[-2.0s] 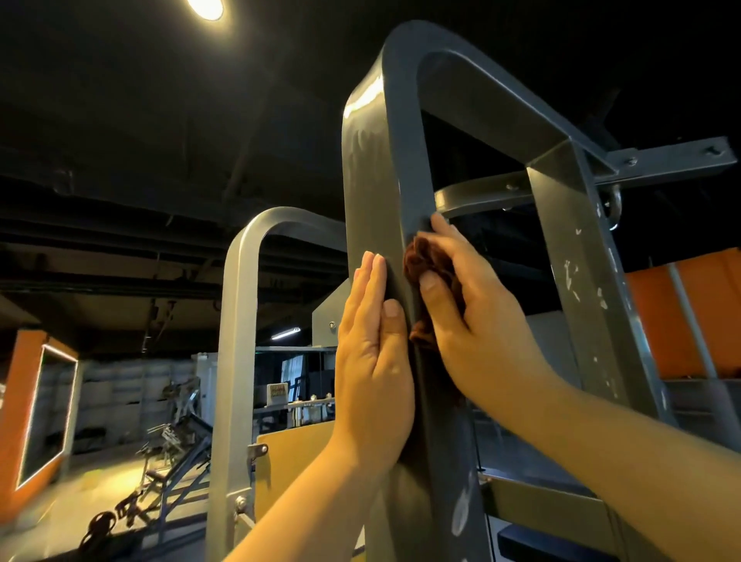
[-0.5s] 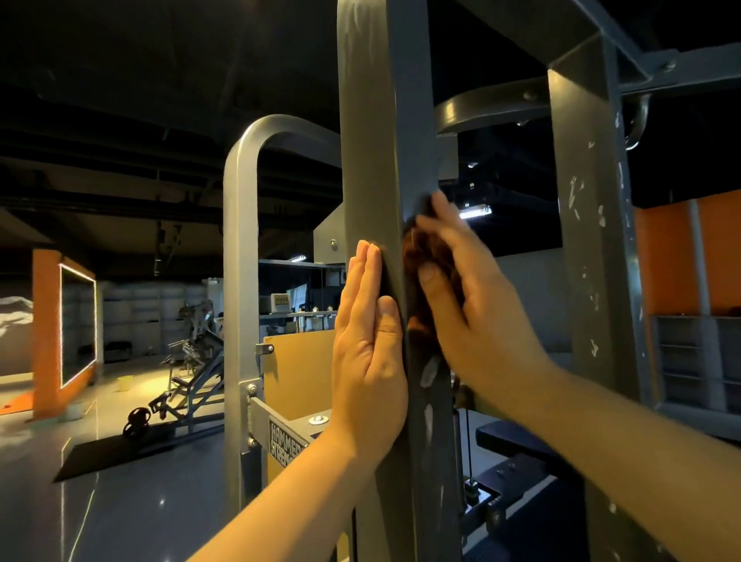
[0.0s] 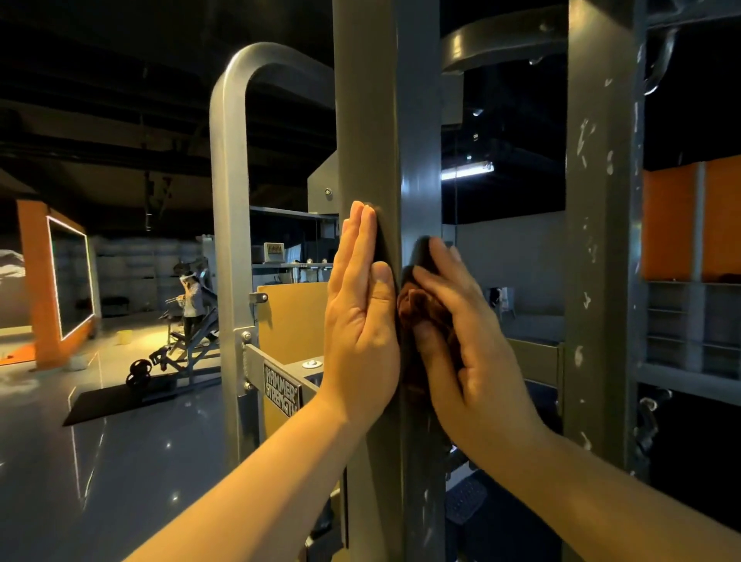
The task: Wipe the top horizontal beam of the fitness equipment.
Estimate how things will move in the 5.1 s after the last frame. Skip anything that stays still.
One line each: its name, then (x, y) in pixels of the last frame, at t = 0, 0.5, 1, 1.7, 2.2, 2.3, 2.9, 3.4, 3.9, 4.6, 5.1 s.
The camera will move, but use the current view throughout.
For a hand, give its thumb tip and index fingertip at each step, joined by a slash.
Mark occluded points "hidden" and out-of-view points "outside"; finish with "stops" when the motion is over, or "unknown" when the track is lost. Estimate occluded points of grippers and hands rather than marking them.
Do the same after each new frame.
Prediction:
brown cleaning cloth: (425, 322) (435, 349) (428, 348) (431, 321) (403, 325) (403, 366) (441, 352) (434, 354) (423, 438) (418, 354) (422, 349)
left hand: (377, 267)/(363, 217) (381, 306)/(366, 254) (383, 327)/(367, 275) (382, 335)/(368, 279) (384, 340)/(370, 280) (387, 341)/(371, 280) (386, 336)/(368, 278) (387, 340)/(372, 279) (383, 382)/(372, 326) (391, 393)/(375, 333) (385, 414)/(374, 351)
right hand: (419, 327)/(413, 265) (421, 352)/(416, 304) (422, 351)/(417, 300) (426, 344)/(437, 292) (410, 346)/(424, 282) (411, 386)/(428, 322) (421, 372)/(465, 316) (416, 370)/(445, 319) (425, 449)/(424, 399) (422, 366)/(425, 316) (426, 362)/(427, 311)

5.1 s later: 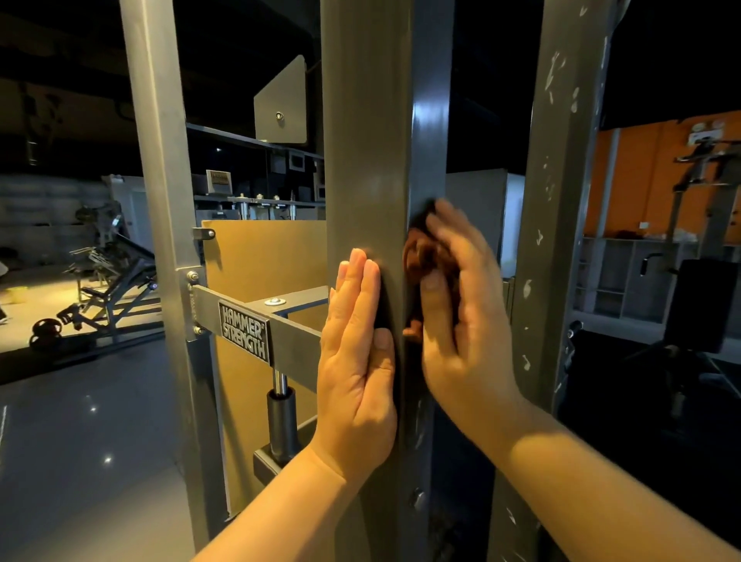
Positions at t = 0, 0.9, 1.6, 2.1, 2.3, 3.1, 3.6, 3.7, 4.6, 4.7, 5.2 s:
brown cleaning cloth: (425, 262) (423, 402) (420, 377) (418, 350) (411, 277) (415, 280) (419, 192) (420, 139) outside outside outside
left hand: (381, 332)/(367, 270) (385, 377)/(370, 312) (384, 391)/(371, 330) (381, 344)/(367, 286) (383, 309)/(362, 249) (382, 228)/(357, 171) (417, 197)/(366, 148) (406, 161)/(370, 107) outside outside outside
right hand: (428, 276)/(431, 221) (418, 416)/(428, 354) (416, 388)/(430, 327) (417, 362)/(428, 298) (412, 297)/(422, 232) (414, 298)/(412, 221) (415, 226)/(434, 128) (427, 168)/(428, 74) outside outside outside

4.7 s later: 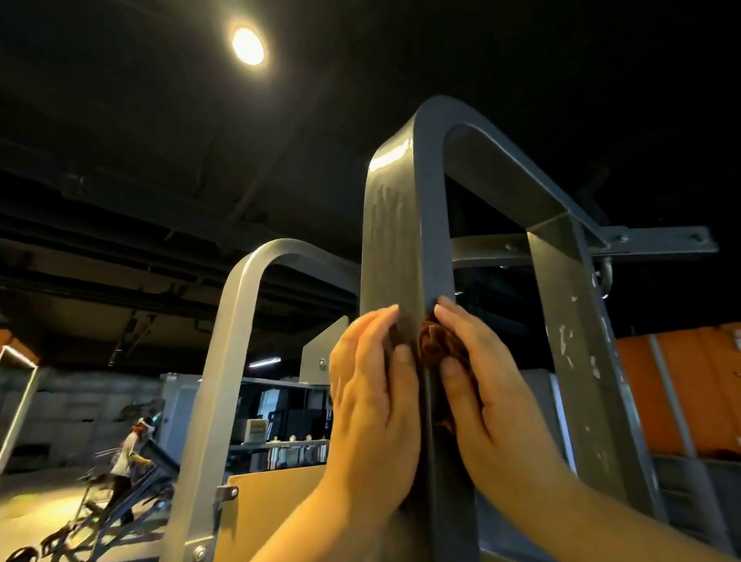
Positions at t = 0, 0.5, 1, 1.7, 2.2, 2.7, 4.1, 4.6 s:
brown cleaning cloth: (438, 345) (427, 226) (422, 345) outside outside outside outside outside
left hand: (399, 347)/(401, 307) (415, 336)/(413, 286) (397, 429)/(384, 375) outside outside outside outside outside
right hand: (441, 363)/(437, 302) (436, 237)/(428, 196) (440, 369)/(426, 319) outside outside outside outside outside

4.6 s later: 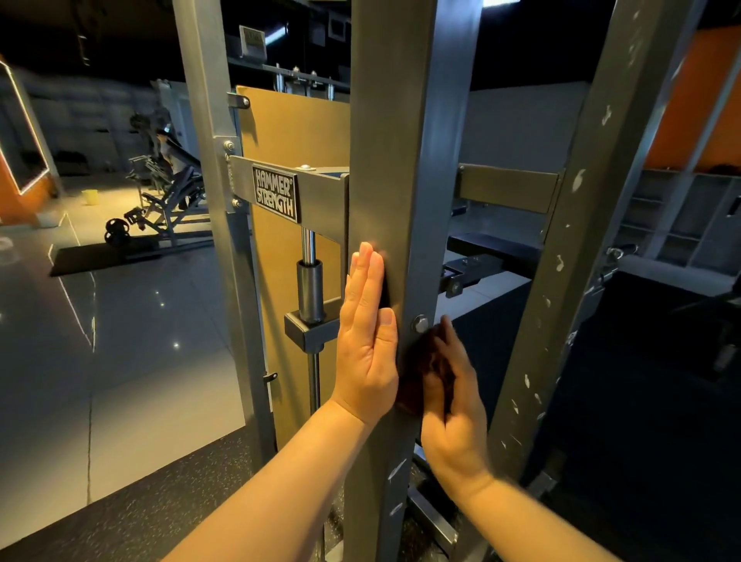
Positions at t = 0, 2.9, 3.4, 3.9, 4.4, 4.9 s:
brown cleaning cloth: (425, 369) hidden hidden hidden outside outside

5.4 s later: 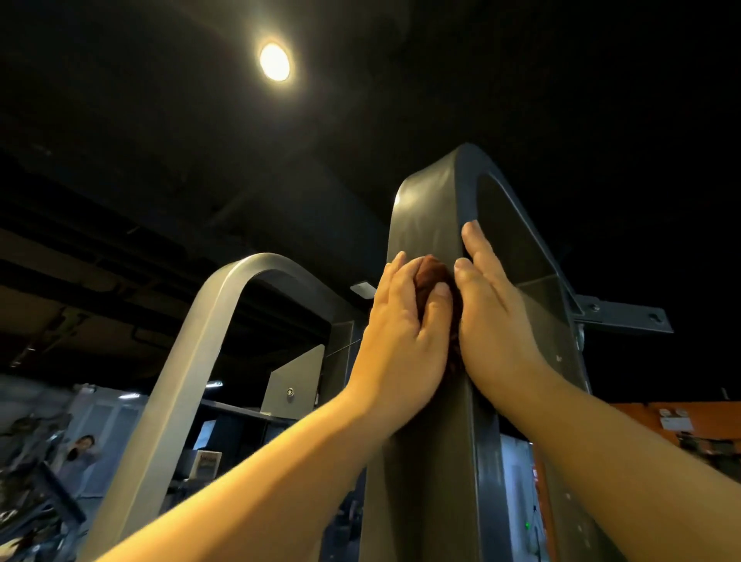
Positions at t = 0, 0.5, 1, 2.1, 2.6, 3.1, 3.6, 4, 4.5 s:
brown cleaning cloth: (433, 282) (431, 193) (435, 328) outside outside hidden hidden hidden hidden
left hand: (441, 283)/(432, 247) (438, 181)/(431, 170) (458, 334)/(447, 292) outside outside unknown
right hand: (459, 256)/(467, 210) (463, 266)/(471, 216) (476, 336)/(484, 281) outside outside outside outside unknown

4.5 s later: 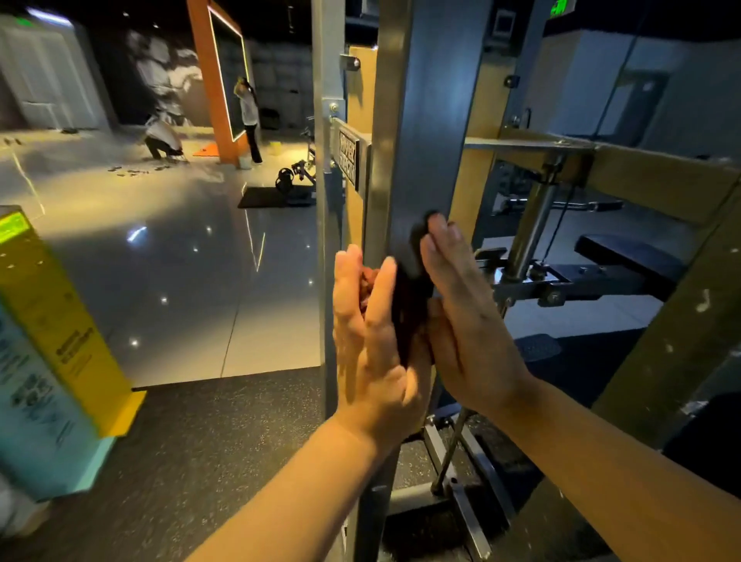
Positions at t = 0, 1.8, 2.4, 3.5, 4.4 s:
brown cleaning cloth: (370, 290) (396, 320) (402, 388) (390, 430) (391, 382)
left hand: (421, 315)/(389, 266) (398, 332)/(377, 288) (412, 394)/(385, 367) (397, 431)/(375, 411) (401, 382)/(367, 363)
right hand: (430, 290)/(432, 231) (453, 305)/(454, 243) (420, 287)/(414, 235) (405, 309)/(423, 253) (405, 333)/(445, 271)

